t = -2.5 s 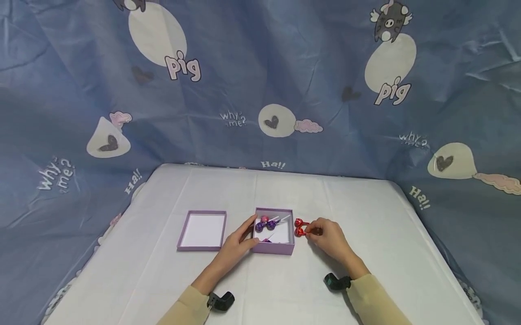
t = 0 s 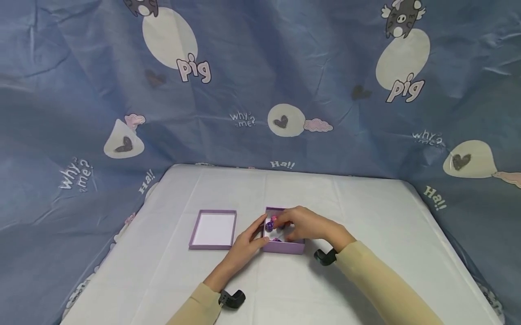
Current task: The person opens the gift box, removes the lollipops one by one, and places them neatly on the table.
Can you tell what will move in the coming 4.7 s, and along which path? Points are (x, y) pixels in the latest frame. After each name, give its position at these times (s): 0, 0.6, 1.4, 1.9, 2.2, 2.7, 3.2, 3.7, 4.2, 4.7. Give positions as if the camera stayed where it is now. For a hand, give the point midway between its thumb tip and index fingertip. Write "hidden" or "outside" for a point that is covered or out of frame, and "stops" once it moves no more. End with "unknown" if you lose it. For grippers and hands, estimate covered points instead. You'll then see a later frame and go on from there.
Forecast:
purple lollipop: (277, 239) (276, 237) (275, 233) (273, 225) (275, 221) (280, 218) (290, 214) (300, 214) (304, 223) (308, 226)
right hand: (275, 234) (273, 238) (273, 233) (274, 227) (275, 223) (280, 220) (289, 217) (299, 217) (303, 226) (306, 231)

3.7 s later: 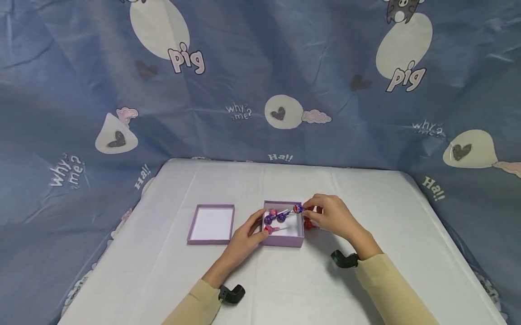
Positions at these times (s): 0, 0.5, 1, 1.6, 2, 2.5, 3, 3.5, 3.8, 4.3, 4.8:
purple lollipop: (298, 209) (302, 217) (307, 220) (310, 230) (310, 234) stops
right hand: (297, 211) (302, 220) (305, 225) (310, 232) (310, 237) (308, 239) stops

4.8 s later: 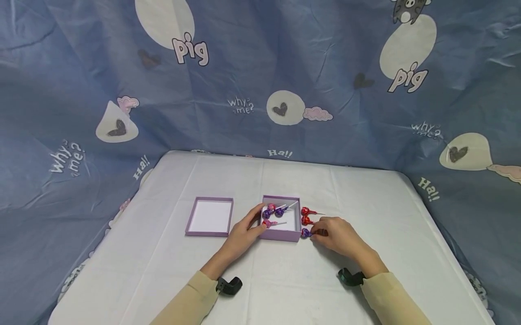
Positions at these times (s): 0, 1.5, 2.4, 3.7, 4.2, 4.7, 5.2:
right hand: (306, 236) (301, 215) (288, 213) (272, 216) (265, 215) stops

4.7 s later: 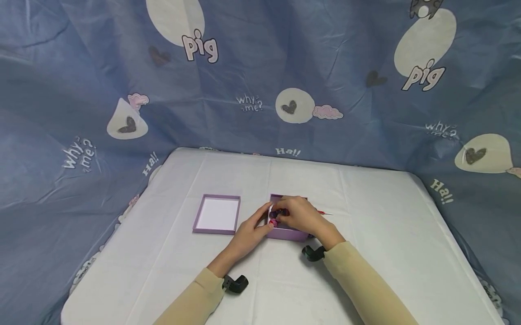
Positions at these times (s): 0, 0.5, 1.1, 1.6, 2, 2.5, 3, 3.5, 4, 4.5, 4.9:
purple lollipop: (274, 214) (275, 215) (277, 217) (273, 217) (277, 214) (282, 209) (289, 206) (300, 204) (310, 210) (315, 218) (315, 226)
right hand: (270, 214) (270, 215) (273, 215) (270, 214) (273, 211) (279, 207) (286, 204) (297, 204) (305, 209) (311, 216) (311, 226)

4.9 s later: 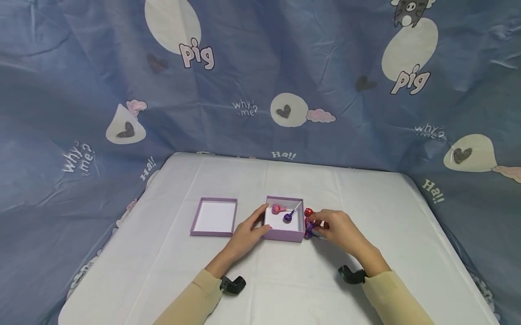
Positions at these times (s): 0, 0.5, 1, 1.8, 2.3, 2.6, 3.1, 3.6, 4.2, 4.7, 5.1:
purple lollipop: (310, 226) (309, 232) (310, 238) (308, 243) stops
right hand: (306, 226) (306, 232) (306, 237) (304, 244) (306, 242) (306, 240) (303, 238) (300, 238) (301, 233) (299, 227) (294, 222)

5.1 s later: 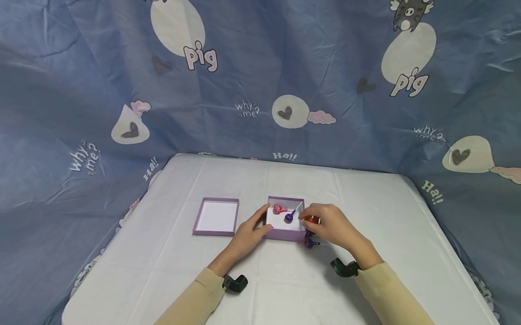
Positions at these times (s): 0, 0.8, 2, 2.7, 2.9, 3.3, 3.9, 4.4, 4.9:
dark purple lollipop: (290, 218) (289, 217) (288, 213) (293, 203) (295, 203) (306, 202) (318, 206) (325, 213) (327, 218)
right hand: (295, 222) (283, 218) (280, 215) (285, 206) (287, 206) (298, 205) (310, 210) (316, 214) (320, 219)

